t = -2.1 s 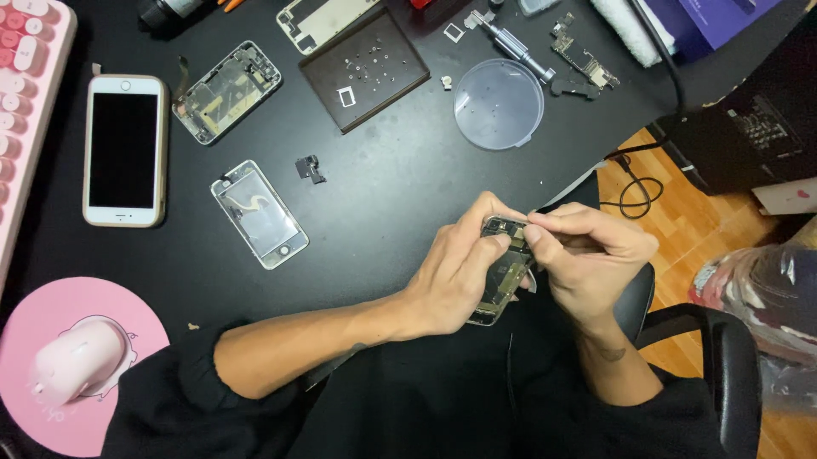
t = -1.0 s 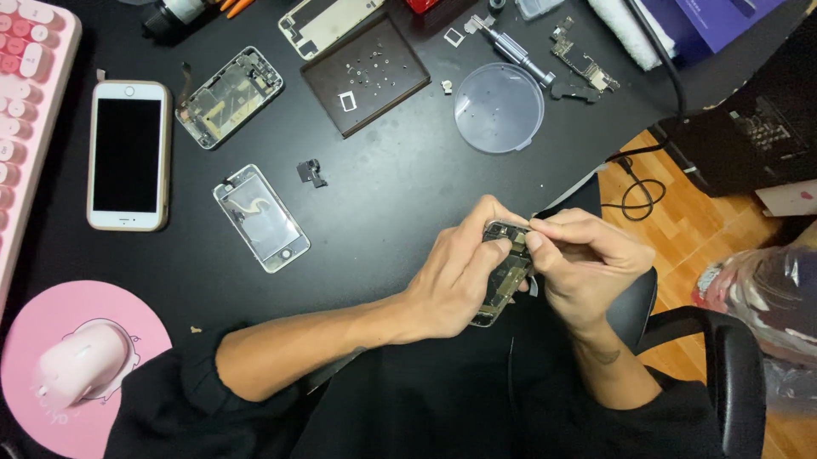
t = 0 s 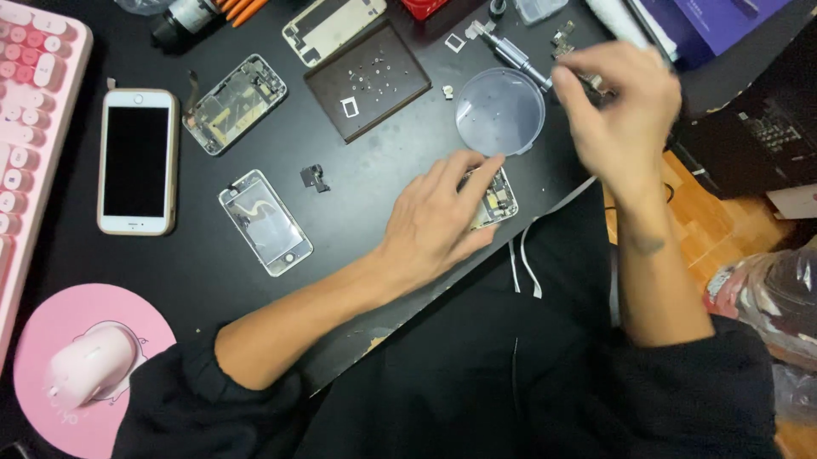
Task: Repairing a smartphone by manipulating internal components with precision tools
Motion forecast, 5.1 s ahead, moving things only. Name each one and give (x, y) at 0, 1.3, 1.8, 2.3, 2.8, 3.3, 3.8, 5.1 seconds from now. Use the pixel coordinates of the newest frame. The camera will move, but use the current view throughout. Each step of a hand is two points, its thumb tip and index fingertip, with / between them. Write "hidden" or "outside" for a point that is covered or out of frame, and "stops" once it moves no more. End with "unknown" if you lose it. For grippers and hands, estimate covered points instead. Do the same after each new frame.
silver precision screwdriver: (513, 55) (549, 23) (585, 105) (578, 113) (564, 123) (564, 156) (567, 148) (564, 6)
left hand: (492, 232)/(497, 160) (509, 226)/(495, 174) (508, 222)/(495, 171) (509, 223)/(496, 171) (509, 223)/(496, 172) (498, 192)/(492, 167) (488, 172)/(480, 181) (489, 178)/(483, 182)
right hand: (559, 65)/(555, 66) (533, 24)/(533, 30) (565, 106)/(566, 91) (560, 110)/(563, 109) (542, 121)/(548, 118) (548, 169)/(549, 152) (549, 157)/(551, 142) outside/(600, 8)

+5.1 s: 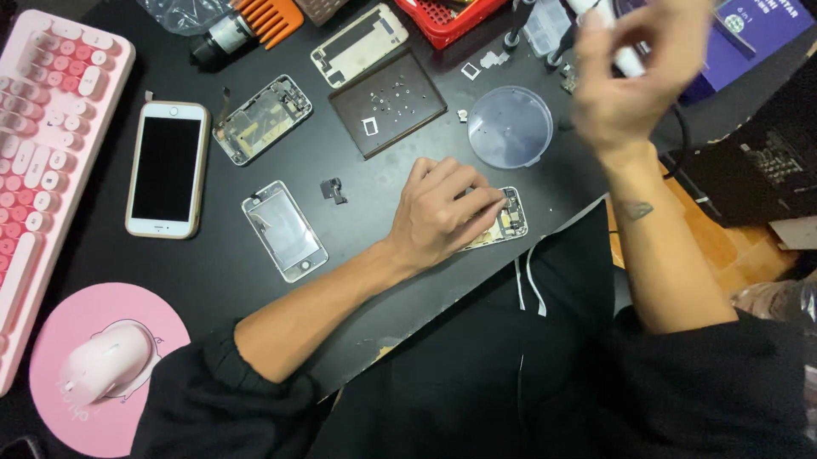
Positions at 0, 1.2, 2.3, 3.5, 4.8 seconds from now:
gray-blue precision screwdriver: (518, 22) (623, 288) (634, 312) (601, 258) (576, 226)
left hand: (502, 196)/(496, 199) (539, 265)/(548, 263) (564, 299)/(562, 288) (534, 233)/(526, 230) (524, 268)/(496, 243)
right hand: (599, 4)/(609, 45) (585, 282)/(583, 272) (605, 314)/(613, 304) (566, 260)/(560, 244) (564, 239)/(561, 225)

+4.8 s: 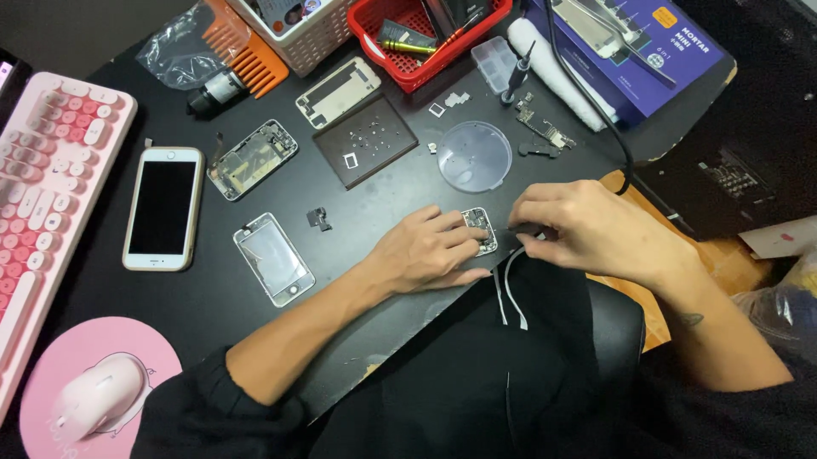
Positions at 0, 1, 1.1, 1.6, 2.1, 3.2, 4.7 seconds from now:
gray-blue precision screwdriver: (530, 231) (521, 230) (521, 230) (513, 226) (508, 225) stops
right hand: (522, 243)/(517, 231) (511, 243)/(523, 236) (511, 243)/(524, 235) (506, 235)/(512, 229) (524, 233)/(494, 218) (496, 223)/(490, 205) (513, 233)/(486, 209)

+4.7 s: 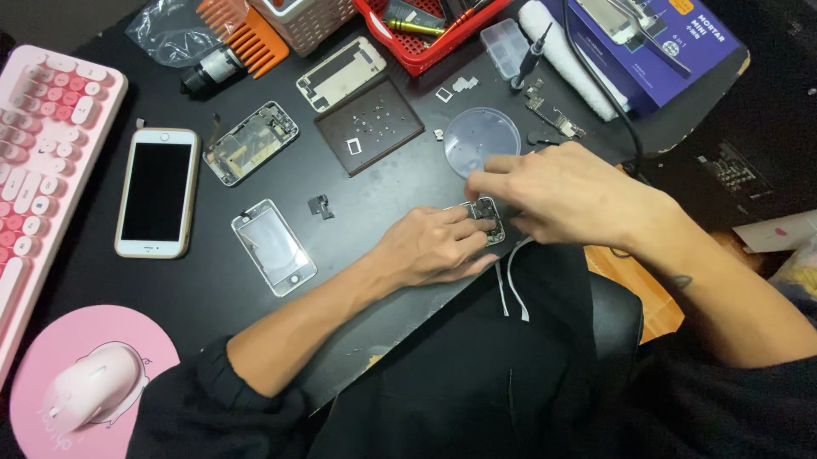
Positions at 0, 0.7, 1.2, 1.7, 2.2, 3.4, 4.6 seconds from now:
gray-blue precision screwdriver: (513, 213) (514, 208) (515, 210) (515, 208) (531, 191) (534, 145) (508, 140)
left hand: (493, 256)/(473, 247) (493, 255)/(471, 247) (493, 256)/(472, 246) (493, 256)/(471, 248) (494, 256)/(477, 240) (464, 156)/(465, 139) (431, 114)/(431, 106)
right hand: (520, 225)/(493, 199) (500, 210)/(501, 187) (519, 223)/(495, 198) (503, 212)/(491, 187) (511, 208)/(535, 193) (515, 162)/(526, 143) (493, 150)/(487, 136)

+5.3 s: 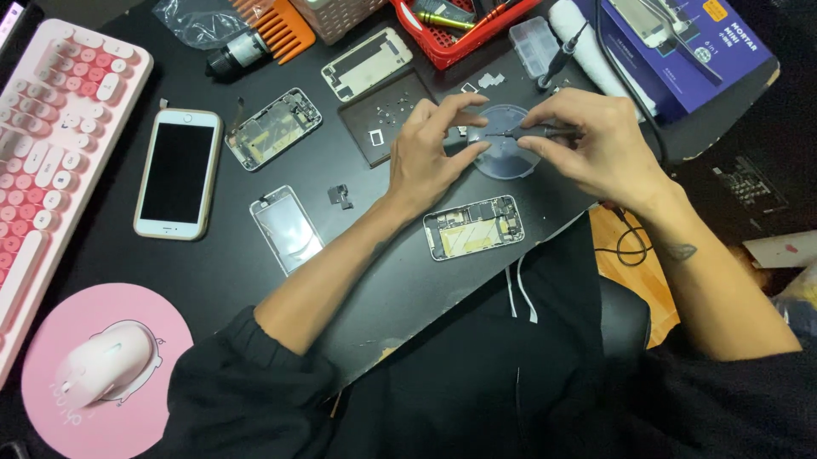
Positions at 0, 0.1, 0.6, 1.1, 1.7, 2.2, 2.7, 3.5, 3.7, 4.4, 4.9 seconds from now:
gray-blue precision screwdriver: (536, 133) (535, 133) (535, 132) (548, 127) (543, 129) (572, 154) (611, 203) (599, 206) (598, 205) (621, 177) (565, 233)
left hand: (487, 143)/(483, 104) (486, 143)/(482, 105) (475, 122)/(468, 99) (474, 137)/(477, 108) (475, 131)/(477, 108) (517, 180)/(501, 128) (540, 220)/(546, 186) (531, 208)/(529, 186) (530, 202)/(530, 186) (477, 131)/(480, 126) (506, 228)/(512, 218)
right hand: (524, 138)/(521, 126) (522, 137)/(519, 125) (516, 147)/(519, 129) (529, 135)/(534, 119) (524, 137)/(527, 124) (555, 161)/(559, 147) (593, 211)/(611, 202) (585, 210)/(600, 208) (583, 212)/(597, 209) (607, 175)/(625, 171) (546, 236)/(559, 225)

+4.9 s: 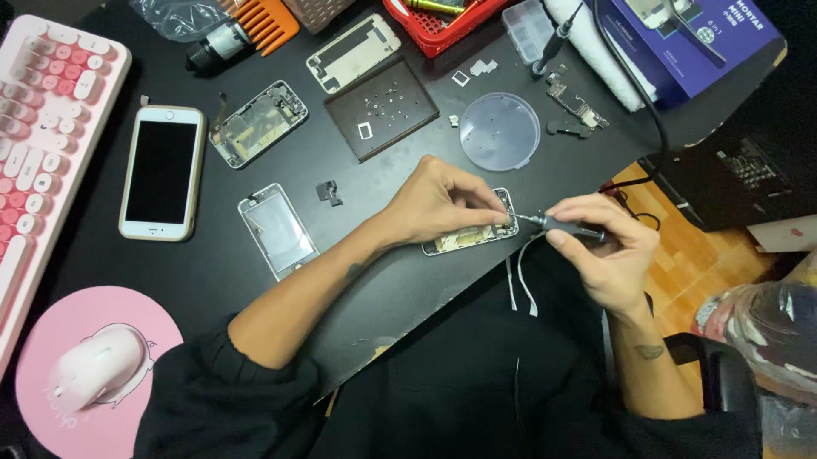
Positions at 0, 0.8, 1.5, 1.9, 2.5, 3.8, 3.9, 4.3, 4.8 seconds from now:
gray-blue precision screwdriver: (562, 226) (540, 196) (542, 200) (541, 200) (543, 201) (540, 204) (544, 201) (583, 196) (561, 213)
left hand: (501, 223)/(507, 212) (480, 180)/(482, 166) (488, 186)/(488, 172) (491, 188)/(491, 174) (491, 190)/(491, 177) (491, 195)/(492, 183) (489, 200)/(492, 183) (515, 245)/(476, 177) (510, 249)/(485, 195)
right hand: (543, 229)/(556, 217) (522, 191)/(535, 186) (520, 194)/(533, 188) (520, 194)/(532, 191) (523, 197)/(533, 190) (510, 204)/(521, 191) (516, 203)/(525, 189) (556, 203)/(561, 191) (545, 228)/(542, 212)

